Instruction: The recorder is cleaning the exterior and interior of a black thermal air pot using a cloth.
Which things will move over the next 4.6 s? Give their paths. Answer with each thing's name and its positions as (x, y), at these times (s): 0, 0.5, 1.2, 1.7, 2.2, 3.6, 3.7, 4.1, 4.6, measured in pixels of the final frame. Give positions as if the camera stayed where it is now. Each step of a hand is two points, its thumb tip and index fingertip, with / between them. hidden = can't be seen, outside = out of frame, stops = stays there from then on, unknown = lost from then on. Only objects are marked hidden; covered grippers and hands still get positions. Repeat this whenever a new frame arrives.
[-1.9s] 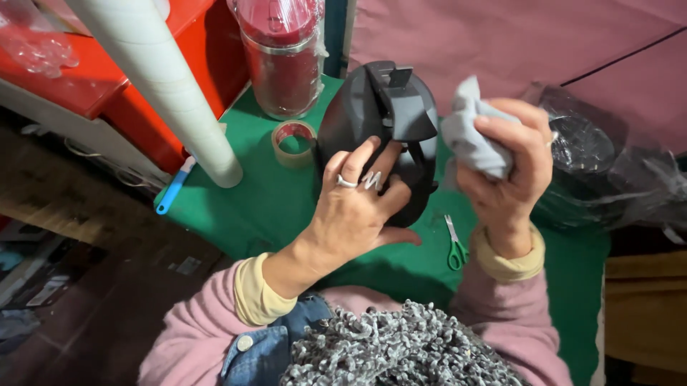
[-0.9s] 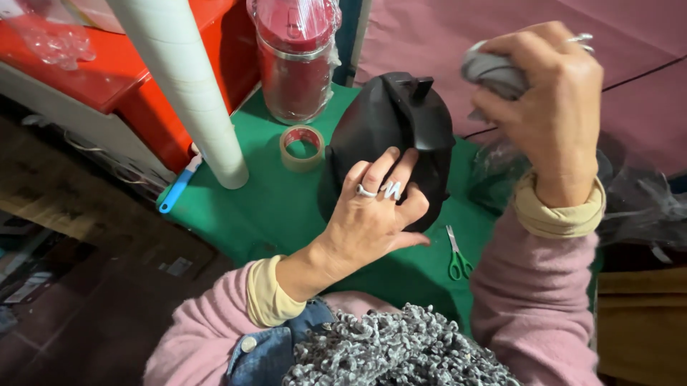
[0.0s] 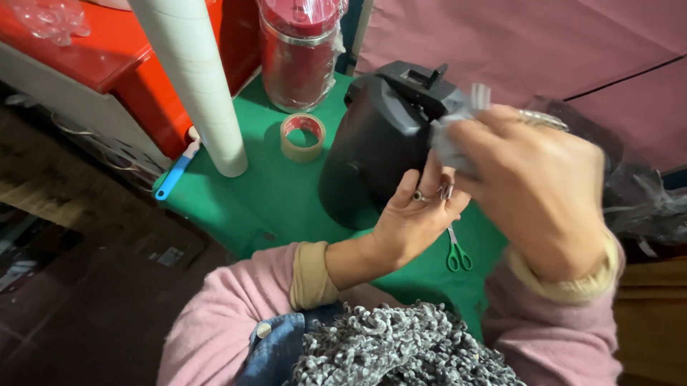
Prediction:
black thermal air pot: (384, 145) (384, 144) (410, 143) (417, 146) (414, 144) (384, 149) (383, 149) (381, 146) (374, 142)
grey cleaning cloth: (456, 134) (436, 99) (452, 196) (452, 215) (452, 215) (452, 215) (452, 215) (452, 215) (441, 218)
left hand: (446, 186)/(456, 167) (452, 198)/(459, 170) (396, 230)/(404, 175) (424, 176)/(441, 98) (441, 174)/(445, 87) (361, 212)/(312, 123) (360, 213)/(305, 129) (371, 200)/(294, 129) (342, 183)/(298, 106)
right hand: (450, 166)/(462, 136) (437, 129)/(420, 101) (450, 209)/(454, 187) (424, 199)/(460, 151) (388, 220)/(413, 167) (446, 185)/(455, 150) (444, 180)/(456, 148) (441, 171)/(452, 141) (428, 187)/(443, 155)

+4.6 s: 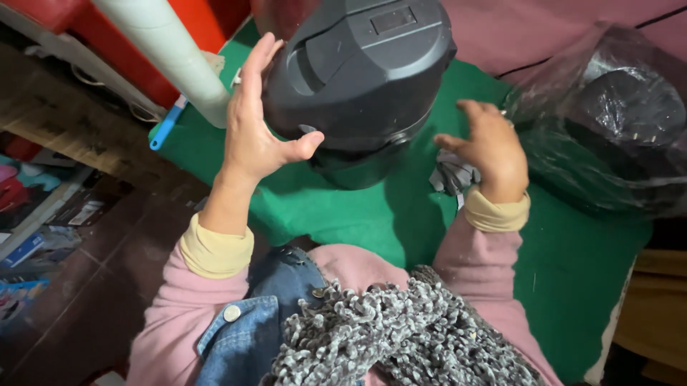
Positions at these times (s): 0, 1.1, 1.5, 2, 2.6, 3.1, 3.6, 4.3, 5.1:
black thermal air pot: (360, 86) (365, 82) (371, 77) (372, 86) (393, 97) (395, 99) (395, 101) (386, 99) (380, 99)
grey cleaning cloth: (451, 174) (436, 92) (392, 86) (489, 85) (481, 122) (482, 125) (486, 95) (460, 110) (474, 93)
left hand: (322, 136)/(263, 42) (325, 136)/(301, 36) (326, 134)/(301, 33) (306, 121)/(302, 22) (421, 56)/(422, 33) (445, 39)/(433, 31) (432, 62)/(436, 39) (421, 57)/(427, 43) (414, 54)/(422, 42)
right hand: (439, 138)/(460, 98) (411, 108)/(445, 64) (363, 136)/(354, 122) (486, 88)/(506, 57) (469, 118)/(480, 95) (470, 119)/(482, 98) (461, 103)/(491, 86) (440, 122)/(451, 102) (461, 110)/(472, 90)

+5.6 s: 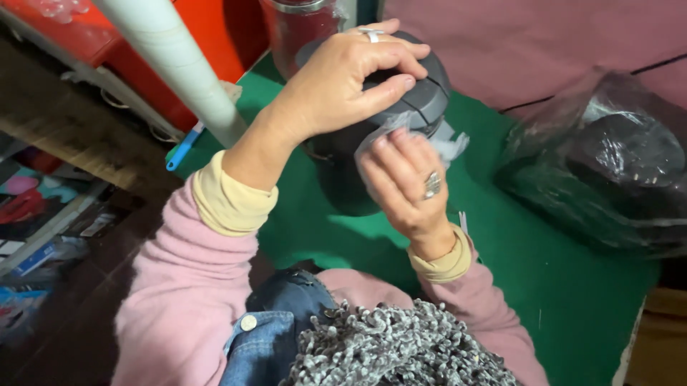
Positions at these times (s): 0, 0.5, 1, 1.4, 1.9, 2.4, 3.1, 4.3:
black thermal air pot: (370, 120) (351, 124) (365, 125) (379, 117) (385, 122) stops
grey cleaning cloth: (403, 137) (400, 119) (385, 187) (447, 128) (449, 138) stops
left hand: (407, 82)/(414, 73) (407, 81)/(413, 70) (404, 73)/(407, 64) (385, 81)/(385, 66) (404, 96)/(387, 56) (402, 91)/(388, 52) (408, 57)/(391, 33) (433, 75)/(403, 38)
right hand: (374, 163)/(366, 155) (377, 152)/(371, 145) (374, 206)/(374, 209) (445, 128)/(452, 105) (440, 144)/(450, 122) (441, 147)/(450, 125) stops

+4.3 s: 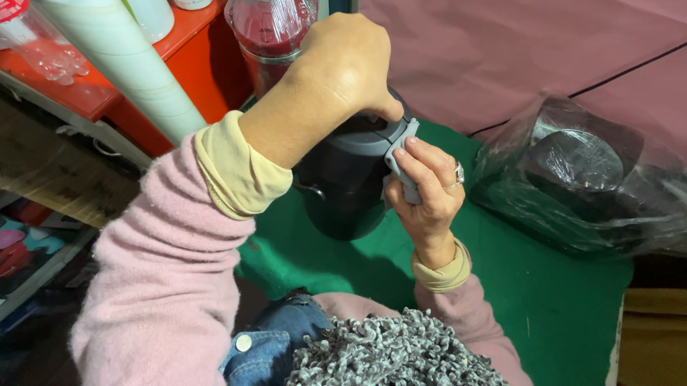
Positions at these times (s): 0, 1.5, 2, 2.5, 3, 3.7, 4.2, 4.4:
left hand: (385, 108)/(355, 79) (385, 112)/(354, 81) (376, 111)/(348, 79) (376, 119)/(346, 87) (376, 123)/(344, 90) (353, 110)/(337, 84) (332, 101)/(343, 84) (336, 103)/(341, 83)

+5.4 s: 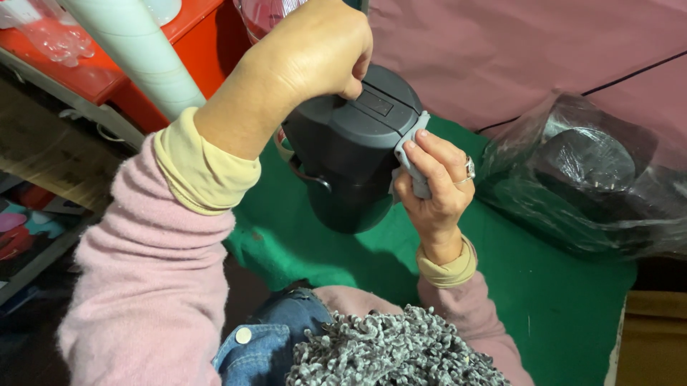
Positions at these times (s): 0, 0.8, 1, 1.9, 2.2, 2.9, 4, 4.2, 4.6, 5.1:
black thermal air pot: (352, 145) (344, 146) (345, 148) (348, 151) (338, 154) (359, 140) (363, 143) (367, 144) (357, 148) (358, 150)
grey cleaning cloth: (412, 157) (406, 164) (424, 155) (353, 98) (336, 135) (387, 209) (387, 198) (390, 198) (386, 185) (385, 185)
left hand: (350, 88)/(355, 70) (361, 174)/(325, 94) (348, 174)/(307, 97) (340, 203)/(305, 100) (338, 204)/(304, 102) (333, 200)/(312, 99) (350, 167)/(337, 102) (341, 162)/(337, 104) (340, 174)/(325, 113) (328, 181)/(317, 118)
right hand: (408, 164)/(411, 146) (418, 163)/(419, 146) (438, 146)/(441, 129) (360, 112)/(343, 83) (355, 139)/(331, 109) (370, 212)/(347, 209) (357, 222)/(344, 219) (359, 222)/(345, 219) (361, 206)/(352, 205) (369, 199)/(363, 202)

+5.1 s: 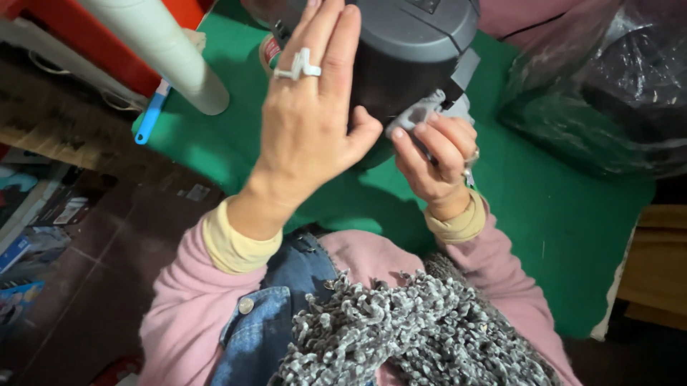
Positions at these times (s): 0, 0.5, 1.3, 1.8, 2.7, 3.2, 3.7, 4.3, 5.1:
black thermal air pot: (395, 64) (396, 67) (394, 59) (382, 49) (403, 56) (406, 68) (404, 63) (412, 66) (426, 47)
grey cleaning cloth: (429, 115) (405, 154) (379, 165) (391, 163) (371, 176) (366, 202) (375, 206) stops
left hand: (349, 107)/(342, 12) (341, 91)/(347, 20) (335, 89)/(336, 16) (301, 109)/(294, 69) (392, 176)/(338, 126) (380, 178)/(320, 90) (367, 179)/(317, 99) (351, 174)/(337, 102) outside
right hand: (396, 129)/(392, 135) (374, 177)/(355, 172) (369, 185)/(369, 184) (369, 195)/(356, 186) (351, 219)/(347, 204) (367, 217)/(368, 215) (425, 181)/(442, 141) (429, 175)/(445, 141) outside

